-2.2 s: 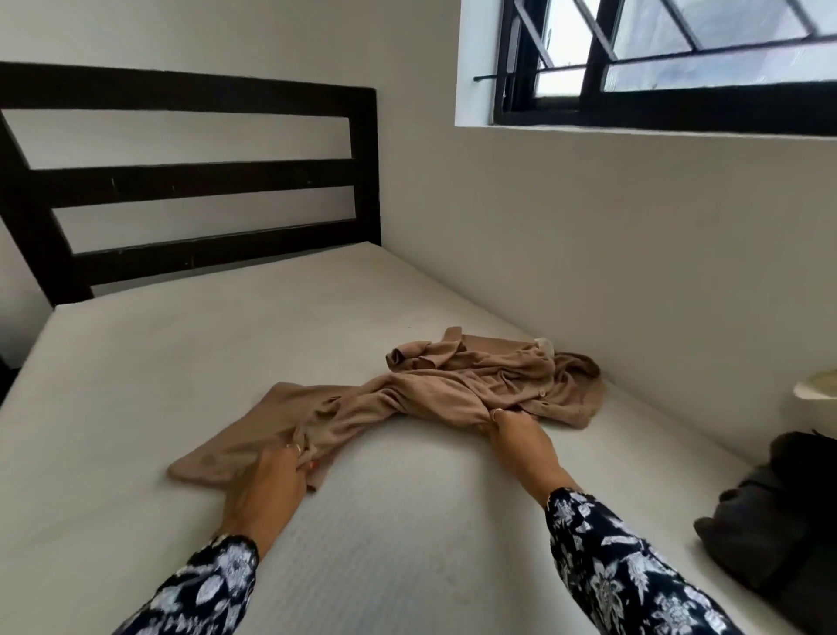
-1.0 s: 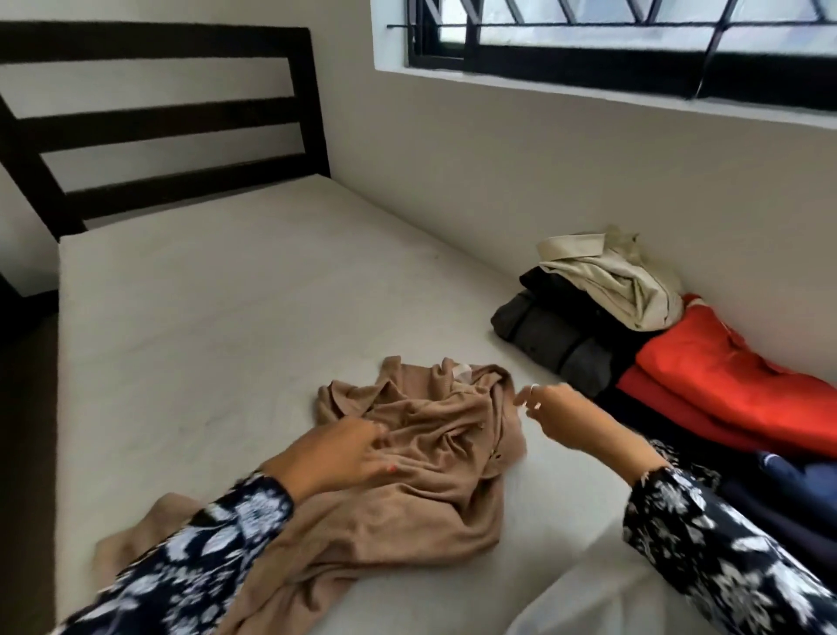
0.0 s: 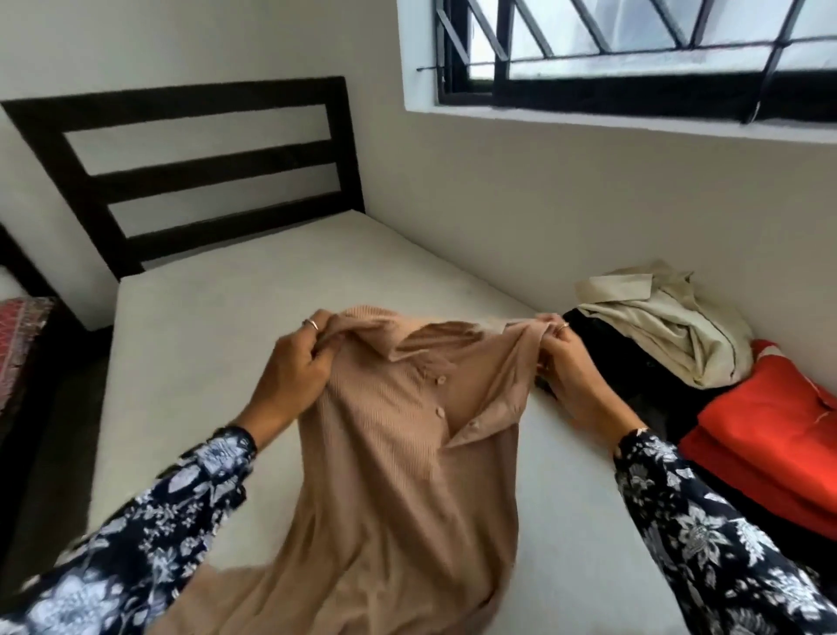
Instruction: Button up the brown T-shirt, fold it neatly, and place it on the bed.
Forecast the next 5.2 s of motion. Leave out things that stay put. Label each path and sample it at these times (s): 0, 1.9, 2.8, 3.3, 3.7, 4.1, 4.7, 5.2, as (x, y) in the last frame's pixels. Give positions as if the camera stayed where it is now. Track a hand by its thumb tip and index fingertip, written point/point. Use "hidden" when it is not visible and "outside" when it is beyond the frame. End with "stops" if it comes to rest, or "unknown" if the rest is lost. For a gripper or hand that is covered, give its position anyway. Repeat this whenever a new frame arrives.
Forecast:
brown T-shirt: (399, 491) (198, 485) (328, 568) (331, 580) (336, 569) (331, 575) (334, 581) (338, 580)
left hand: (342, 338)/(347, 332) outside/(8, 275) (323, 473)/(325, 472) (341, 469)/(340, 464) (336, 467)/(339, 464) (332, 465)/(340, 460) (331, 462)/(338, 453) (337, 456)/(340, 459)
right hand: (526, 336)/(524, 330) (337, 122)/(302, 115) (362, 447)/(368, 481) (349, 468)/(348, 474) (355, 463)/(353, 474) (338, 468)/(345, 465) (345, 466)/(342, 471) (336, 465)/(342, 470)

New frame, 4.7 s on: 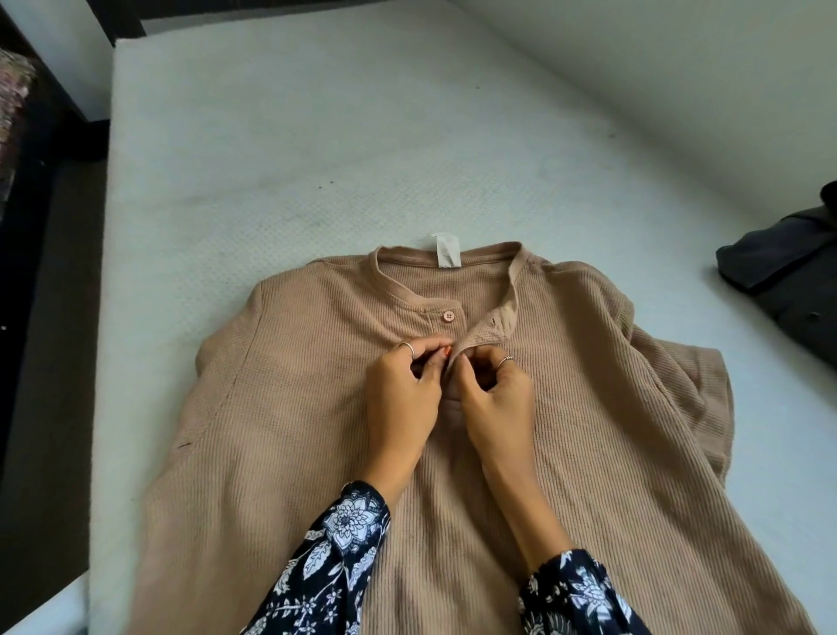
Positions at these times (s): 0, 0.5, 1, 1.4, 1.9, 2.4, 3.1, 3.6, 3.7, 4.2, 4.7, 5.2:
brown T-shirt: (445, 504) (447, 501) (453, 507) (454, 507) (462, 507) (456, 487) (449, 481) stops
left hand: (439, 346)/(449, 334) (446, 338)/(452, 343) (441, 344)/(430, 342) (438, 345)/(428, 353) (455, 347)/(454, 332) (461, 311)/(456, 308) (451, 320)/(447, 316) (452, 321)/(453, 315) (451, 323)/(454, 316) (448, 325)/(454, 318) (471, 313)/(452, 311) (450, 311)/(436, 319)
right hand: (458, 355)/(453, 360) (447, 350)/(453, 358) (461, 360)/(461, 362) (453, 356)/(455, 363) (480, 315)/(469, 339) (494, 321)/(499, 329) (459, 318)/(458, 313) (471, 320)/(457, 319) (464, 322)/(457, 323) (461, 316)/(456, 323) (468, 324)/(468, 322) (462, 319)/(464, 322)

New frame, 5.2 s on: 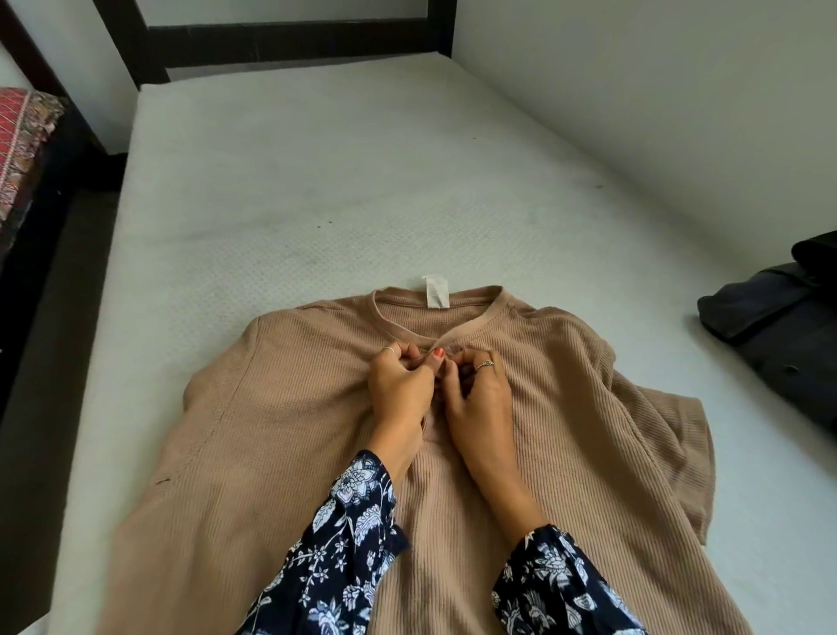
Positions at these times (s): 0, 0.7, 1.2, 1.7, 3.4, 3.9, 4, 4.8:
brown T-shirt: (434, 526) (429, 536) outside outside hidden hidden hidden (498, 551)
left hand: (438, 353)/(423, 360) (438, 363)/(429, 360) (636, 398)/(602, 374) (663, 450)/(647, 430) unknown
right hand: (448, 362)/(450, 364) (456, 384)/(450, 376) outside outside unknown

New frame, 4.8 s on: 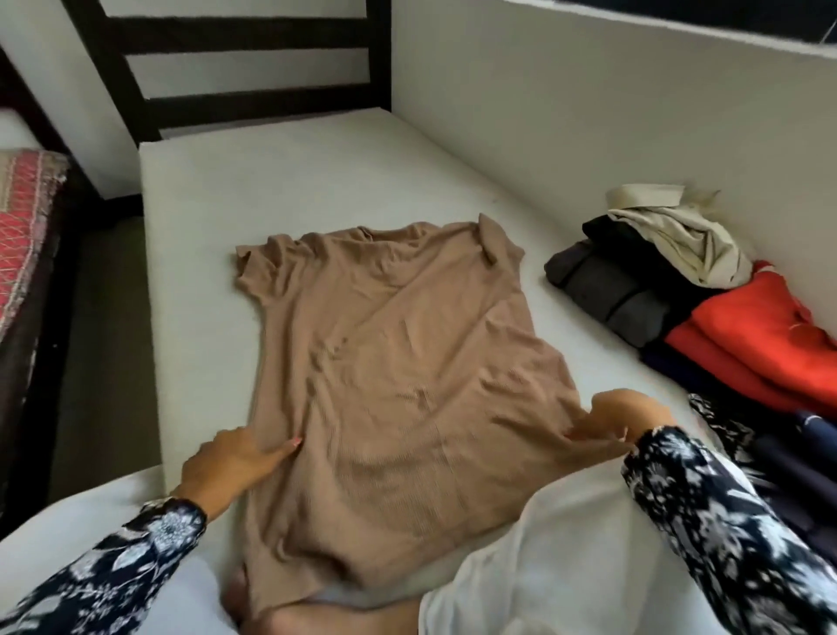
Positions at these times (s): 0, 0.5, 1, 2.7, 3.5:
brown T-shirt: (405, 380) (408, 370) (419, 390) (445, 377) (474, 375)
left hand: (305, 436)/(255, 451) (239, 440)/(257, 459) (273, 541)/(263, 502) (488, 556)/(484, 508) (517, 283)/(518, 281)
right hand: (573, 427)/(599, 434) (609, 391)/(631, 394) (674, 455)/(674, 415) (448, 307)/(440, 305) (577, 420)/(574, 417)

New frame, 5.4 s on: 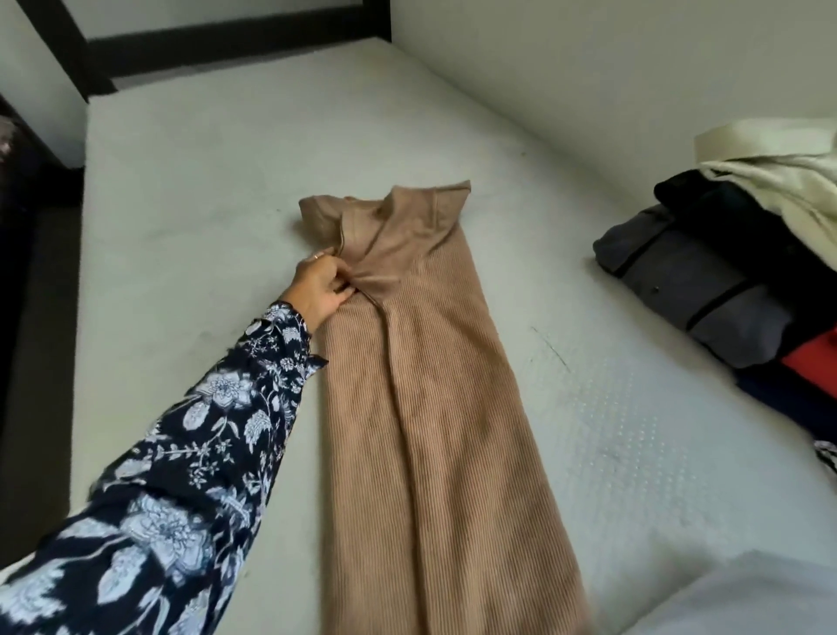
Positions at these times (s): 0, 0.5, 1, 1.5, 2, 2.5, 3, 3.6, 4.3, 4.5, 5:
brown T-shirt: hidden hidden (426, 442) (427, 478) outside (415, 386) (410, 377) (381, 611) (402, 415) (369, 415) (382, 437)

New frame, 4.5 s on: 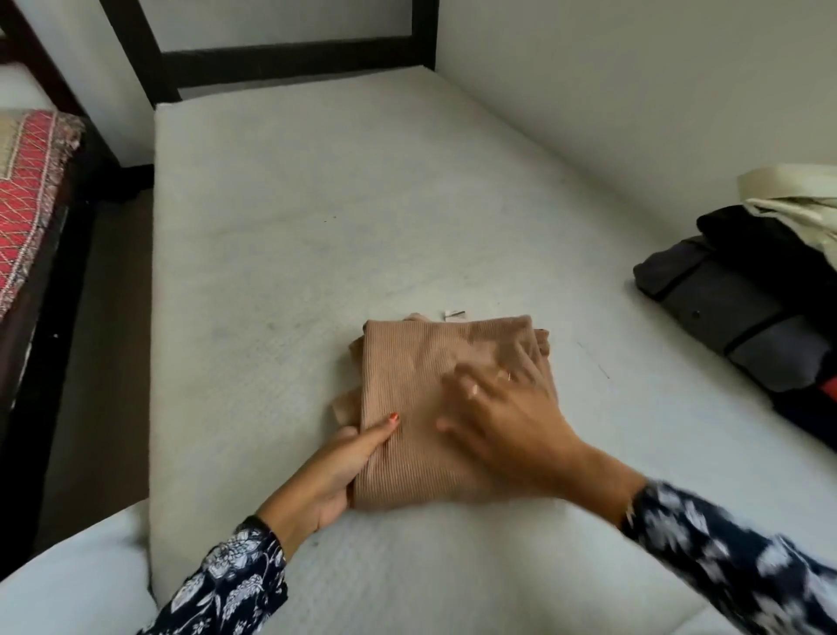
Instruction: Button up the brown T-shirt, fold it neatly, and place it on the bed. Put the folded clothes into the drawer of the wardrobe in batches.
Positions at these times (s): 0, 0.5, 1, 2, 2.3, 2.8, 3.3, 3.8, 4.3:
brown T-shirt: (438, 408) (458, 419) outside outside outside stops
left hand: (400, 416)/(409, 424) (419, 392)/(406, 402) (532, 303)/(537, 328) (798, 383)/(779, 405) (820, 381)/(792, 399) (629, 299)/(617, 223) (289, 47)/outside outside unknown
right hand: (442, 413)/(449, 370) (467, 488)/(452, 425) outside outside outside (680, 261)/(682, 267) (368, 64)/(390, 28) outside unknown

